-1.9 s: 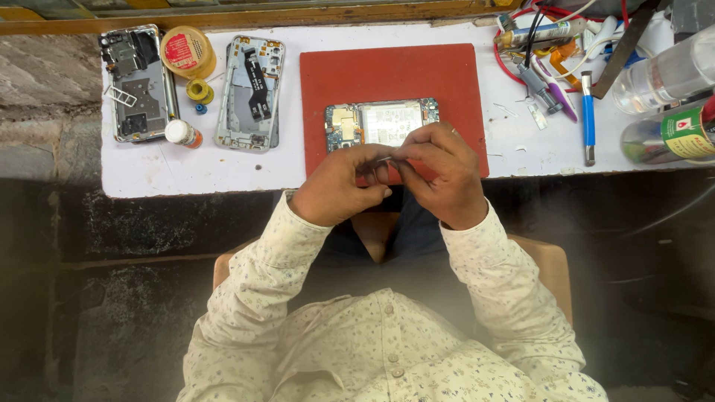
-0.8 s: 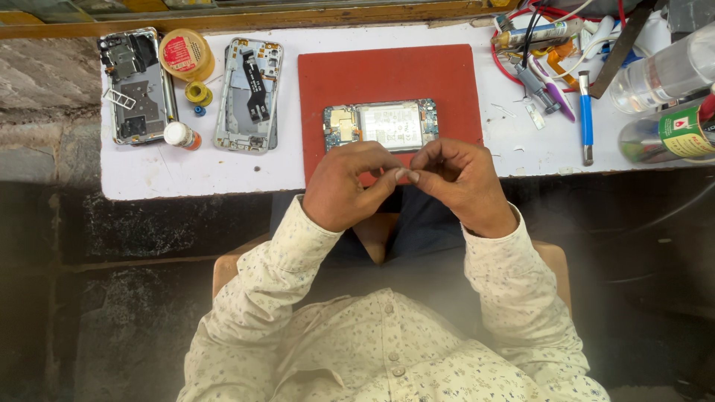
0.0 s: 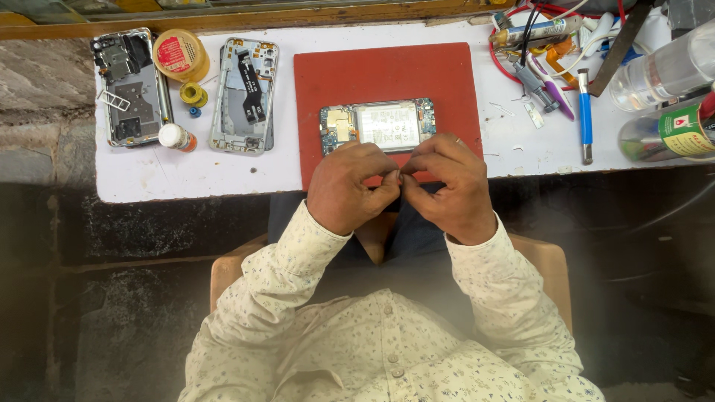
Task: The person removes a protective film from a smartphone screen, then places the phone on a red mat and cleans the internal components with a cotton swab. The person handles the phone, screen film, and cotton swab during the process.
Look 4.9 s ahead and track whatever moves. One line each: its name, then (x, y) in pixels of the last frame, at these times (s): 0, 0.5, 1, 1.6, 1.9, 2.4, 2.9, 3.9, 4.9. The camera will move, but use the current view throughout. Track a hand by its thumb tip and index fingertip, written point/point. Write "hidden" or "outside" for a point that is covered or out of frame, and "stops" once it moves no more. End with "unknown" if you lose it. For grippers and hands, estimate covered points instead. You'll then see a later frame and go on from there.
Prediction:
opened smartphone with black screen: (377, 126) (377, 126) (377, 126) (374, 123) (382, 111) (371, 127) (373, 127) (378, 104) (378, 118)
small thin white film strip: (400, 173) (383, 136) (408, 106) (408, 86) (393, 78) (360, 72) (358, 83) hidden (385, 105)
left hand: (395, 175)/(390, 175) (390, 143)/(384, 136) (411, 148)/(406, 109) (401, 152)/(402, 82) (415, 133)/(382, 74) (383, 126)/(351, 70) (389, 122)/(352, 81) (393, 109)/(349, 86) (401, 120)/(367, 100)
right hand: (404, 178)/(409, 170) (431, 180)/(432, 172) (466, 157)/(459, 141) (446, 148)/(459, 129) (423, 120)/(459, 87) (409, 132)/(439, 96) (420, 126)/(417, 115) (440, 140)/(437, 105) (444, 164)/(412, 108)

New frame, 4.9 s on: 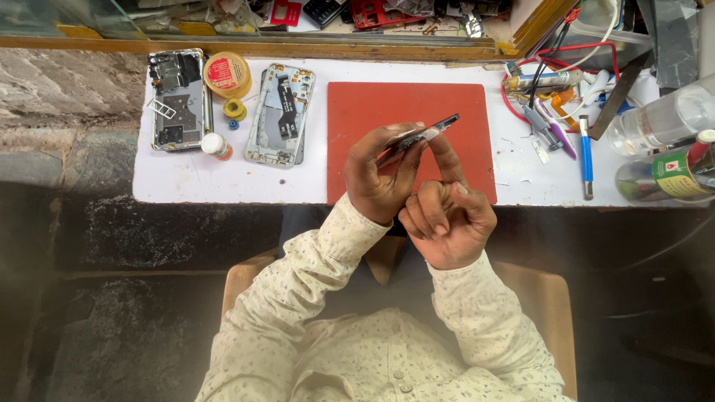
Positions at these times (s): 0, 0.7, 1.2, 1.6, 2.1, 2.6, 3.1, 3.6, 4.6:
opened smartphone with black screen: (411, 140) (421, 136) (427, 135) (426, 134) (416, 127) (418, 136) (410, 134) (401, 121) (409, 143)
small thin white film strip: (409, 132) (421, 161) (428, 173) (427, 169) (411, 159) (411, 160) (401, 142) (384, 88) (370, 132)
left hand: (421, 146)/(394, 126) (416, 150)/(410, 152) (422, 171)/(416, 165) (419, 162)/(415, 164) (407, 149)/(403, 152) (407, 153)/(401, 152) (411, 146)/(388, 135) (405, 125)/(373, 80) (369, 153)/(369, 135)
right hand: (460, 188)/(433, 136) (460, 184)/(428, 139) (455, 189)/(426, 142) (450, 194)/(425, 143) (455, 175)/(455, 138) (425, 136)/(445, 131) (413, 131)/(440, 114) (414, 122)/(414, 92) (459, 138)/(469, 127)

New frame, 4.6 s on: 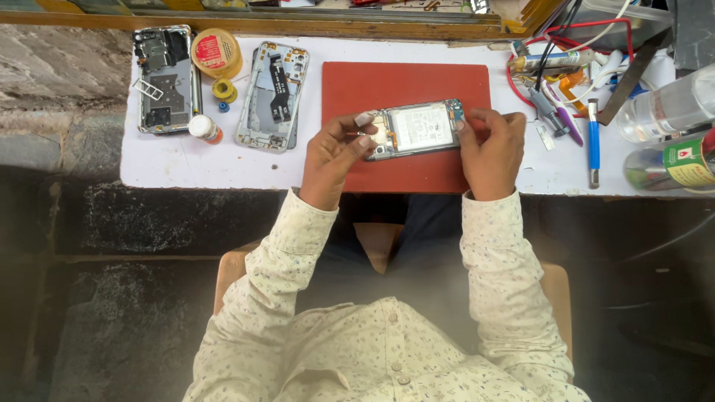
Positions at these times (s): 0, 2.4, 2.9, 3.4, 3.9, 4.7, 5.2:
opened smartphone with black screen: (409, 128) (409, 129) (416, 126) (416, 113) (412, 116) stops
left hand: (367, 139)/(367, 119) (373, 169)/(359, 104) (382, 153)/(351, 110) (366, 119)/(339, 103) (365, 123)/(355, 108) (360, 124)/(359, 104) (350, 126)/(359, 103)
right hand: (461, 124)/(472, 111) (630, 153)/(646, 158) (499, 158)/(520, 144) (452, 114)/(463, 101) (456, 107)/(463, 88) (466, 112)/(466, 84) (463, 112)/(466, 85)

